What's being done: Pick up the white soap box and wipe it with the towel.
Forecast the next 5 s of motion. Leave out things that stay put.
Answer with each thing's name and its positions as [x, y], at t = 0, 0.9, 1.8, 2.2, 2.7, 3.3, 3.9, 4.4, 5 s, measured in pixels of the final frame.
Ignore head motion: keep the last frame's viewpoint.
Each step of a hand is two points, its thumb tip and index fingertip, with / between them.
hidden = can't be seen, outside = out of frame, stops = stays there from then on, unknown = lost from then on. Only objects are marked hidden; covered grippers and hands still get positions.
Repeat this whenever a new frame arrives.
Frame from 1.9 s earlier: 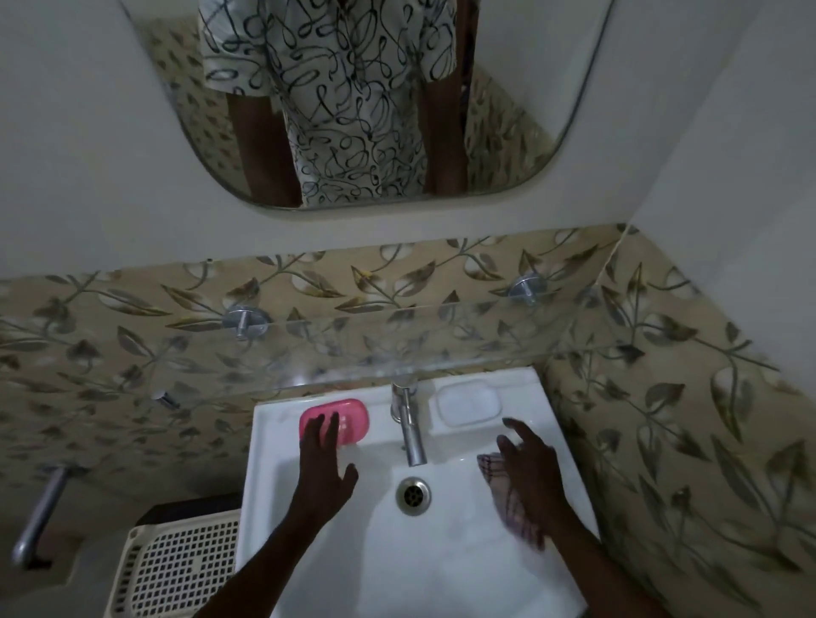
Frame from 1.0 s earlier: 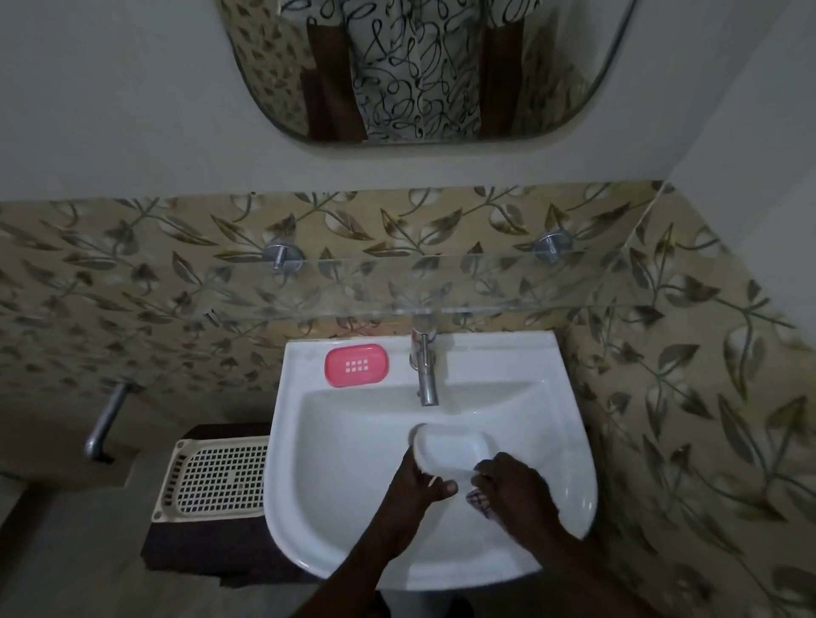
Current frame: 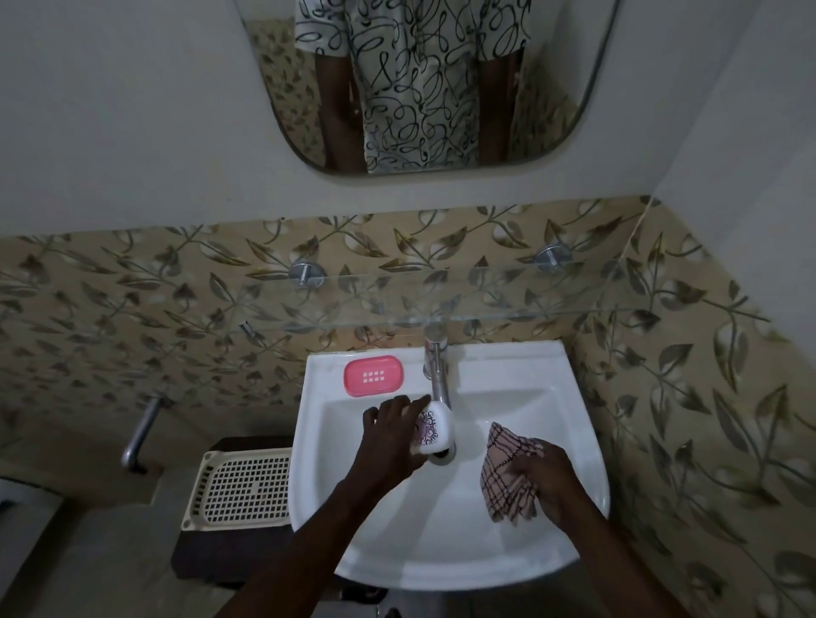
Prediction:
white soap box lid with pink print: [427, 428] [407, 421] [391, 416] [380, 426] [387, 398] [391, 409] [384, 395] [375, 427] [370, 379]
pink checked towel: [510, 471] [495, 460] [400, 435] [406, 427] [415, 445] [404, 430] [446, 391] [398, 403] [400, 419]
left hand: [431, 458]/[424, 394] [412, 458]/[393, 391] [380, 384]/[415, 397] [386, 377]/[404, 395] [381, 389]/[380, 356] [370, 356]/[423, 393] [363, 372]/[400, 373] [377, 382]/[411, 394] [351, 366]/[375, 349]
right hand: [514, 474]/[509, 464] [499, 468]/[493, 448] [411, 460]/[389, 438] [412, 422]/[396, 423] [409, 428]/[397, 425] [425, 438]/[401, 431] [448, 380]/[439, 361] [417, 434]/[384, 421] [406, 409]/[383, 395]

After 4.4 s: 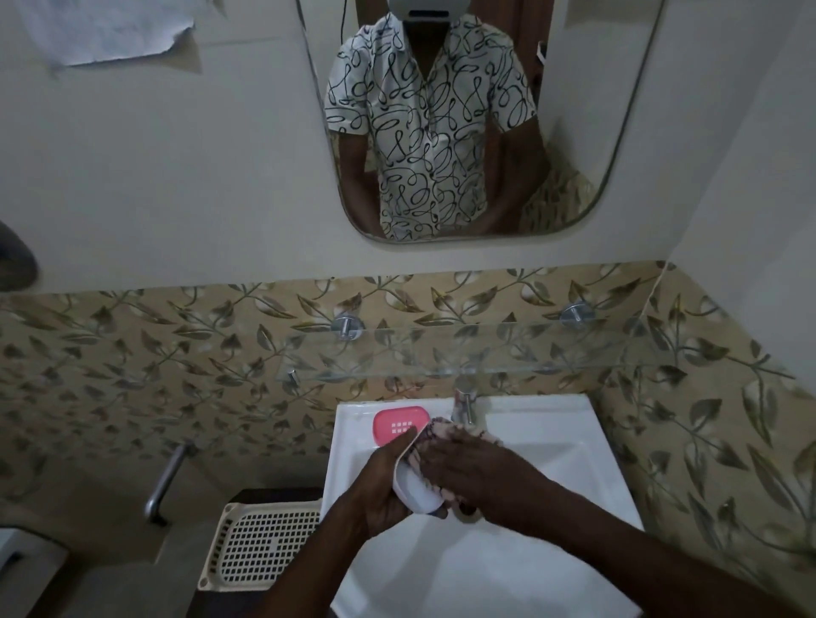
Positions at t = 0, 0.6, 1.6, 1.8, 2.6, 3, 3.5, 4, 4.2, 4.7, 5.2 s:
white soap box lid with pink print: [417, 477] [413, 428] [413, 463] [427, 456] [425, 486] [411, 507] [425, 492] [411, 501] [415, 491] [425, 504] [413, 501]
pink checked towel: [440, 452] [443, 468] [481, 460] [478, 459] [440, 431] [425, 453] [436, 431] [421, 440] [431, 443] [453, 442] [419, 449]
left hand: [418, 431]/[450, 444] [395, 414]/[416, 399] [418, 445]/[427, 440] [429, 436]/[438, 430] [428, 448]/[446, 436] [419, 445]/[433, 450] [438, 437]/[453, 437] [440, 467]/[448, 453] [439, 487]/[445, 480] [431, 465]/[442, 458] [417, 445]/[404, 386]
right hand: [458, 485]/[427, 470] [449, 458]/[426, 444] [476, 429]/[462, 429] [467, 411]/[460, 414] [433, 449]/[444, 415] [439, 461]/[428, 422] [441, 441]/[425, 431] [437, 467]/[424, 411] [427, 485]/[435, 439] [457, 463]/[448, 424] [444, 474]/[428, 432]

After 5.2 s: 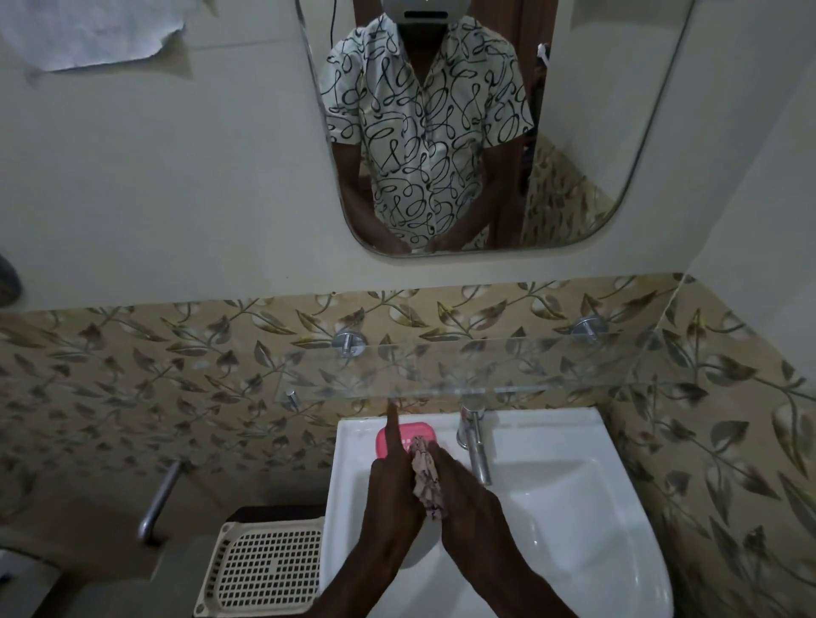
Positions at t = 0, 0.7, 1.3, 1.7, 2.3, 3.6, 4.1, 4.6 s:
white soap box lid with pink print: [422, 535] [432, 485] [445, 489] [432, 487] [447, 506] [416, 461] [416, 491] [417, 521]
pink checked towel: [427, 477] [466, 474] [468, 461] [446, 474] [457, 443] [478, 464] [426, 473] [423, 472]
left hand: [425, 473]/[411, 410] [423, 458]/[418, 456] [435, 471]/[447, 465] [432, 478]/[443, 486] [457, 461]/[458, 454] [449, 441]/[368, 426] unknown
right hand: [454, 504]/[437, 458] [456, 493]/[466, 465] [487, 495]/[471, 444] [471, 497]/[451, 444] [478, 463]/[460, 428] [462, 469]/[472, 462] [428, 503]/[424, 446] [420, 497]/[421, 453]

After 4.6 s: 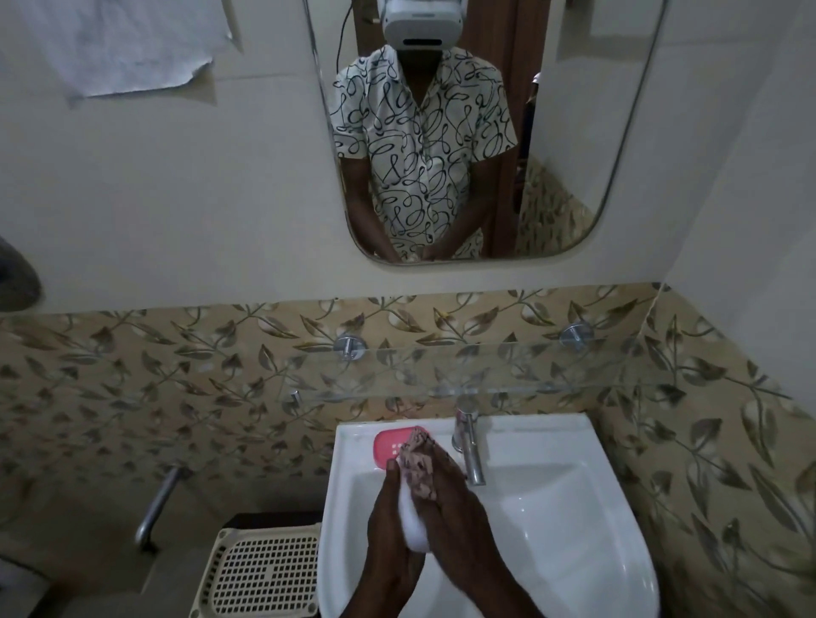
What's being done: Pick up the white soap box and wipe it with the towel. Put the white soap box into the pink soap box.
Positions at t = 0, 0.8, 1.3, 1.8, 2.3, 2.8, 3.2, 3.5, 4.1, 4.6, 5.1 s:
pink soap box base: [398, 447] [398, 447] [398, 447] [398, 447] [398, 447] [398, 447] [398, 447] [398, 447] [417, 438] [425, 445] [437, 454]
white soap box lid with pink print: [412, 510] [436, 483] [430, 476] [439, 488] [428, 501] [414, 481] [392, 499] [402, 438] [415, 445] [446, 477] [462, 454]
pink checked towel: [418, 464] [452, 492] [452, 477] [476, 481] [457, 474] [458, 492] [551, 424] [543, 431] [549, 433] stops
left hand: [422, 460]/[436, 452] [416, 465]/[451, 472] [427, 448]/[456, 457] [439, 453]/[437, 434] [428, 445]/[459, 456] [403, 442]/[430, 466] [392, 459]/[419, 491] [418, 448]/[389, 414] [406, 468]/[418, 417] [440, 501]/[432, 404] [451, 463]/[429, 419]
right hand: [415, 486]/[416, 446] [450, 494]/[441, 475] [480, 500]/[447, 463] [469, 467]/[451, 457] [465, 488]/[436, 459] [457, 494]/[441, 472] [541, 434]/[545, 413] [543, 470]/[533, 423] [545, 581]/[536, 520] [436, 498]/[437, 417] [451, 482]/[461, 430]

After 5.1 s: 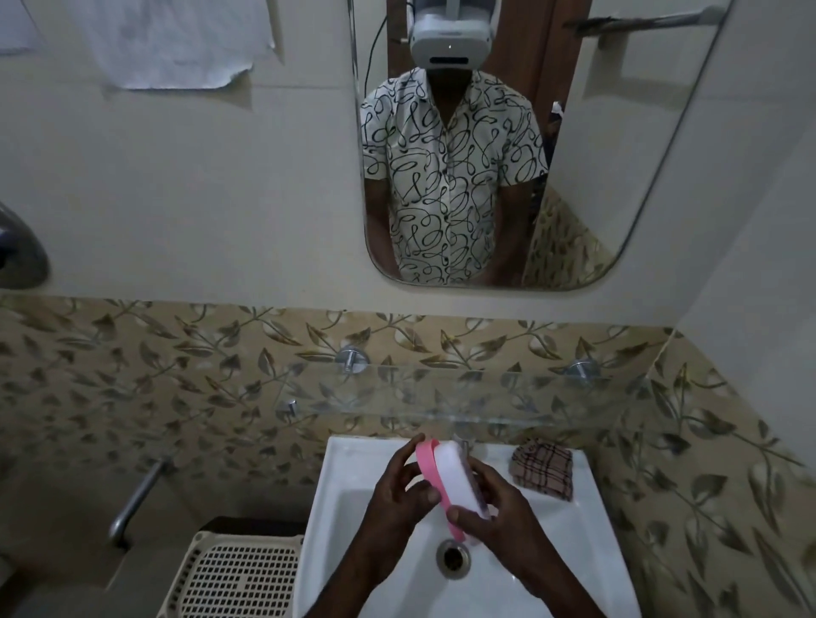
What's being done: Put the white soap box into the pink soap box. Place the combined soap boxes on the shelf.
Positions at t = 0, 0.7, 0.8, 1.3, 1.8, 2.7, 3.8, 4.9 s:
pink soap box base: [435, 486] [446, 507] [448, 508] [461, 482] [470, 393] stops
white soap box lid with pink print: [458, 484] [459, 493] [460, 494] [461, 452] [469, 370] stops
pink checked towel: [543, 469] [543, 469] [543, 469] [543, 469] [543, 469] [540, 466] [503, 541] hidden
left hand: [447, 494]/[428, 444] [456, 497]/[439, 449] [457, 495]/[438, 451] [449, 446]/[445, 425] [460, 369]/[453, 369] [412, 530]/[405, 520] [515, 545]/[506, 531] unknown
right hand: [445, 514]/[459, 459] [448, 526]/[460, 471] [442, 529]/[457, 469] [463, 499]/[493, 413] [497, 402]/[496, 378] [541, 521]/[554, 481] [523, 551]/[513, 559] unknown

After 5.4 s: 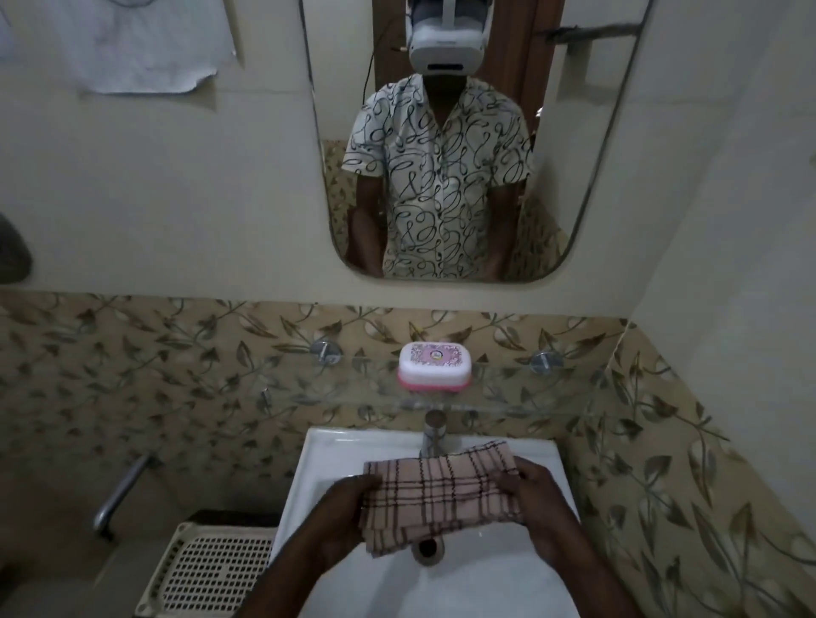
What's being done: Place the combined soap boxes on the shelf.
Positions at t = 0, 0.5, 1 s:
pink checked towel: [441, 497] [358, 524] [185, 542]
left hand: [382, 484]/[396, 488] [297, 519]/[315, 520] [139, 539]/[148, 537]
right hand: [491, 474]/[480, 465] [416, 502]/[405, 489] [236, 539]/[234, 520]

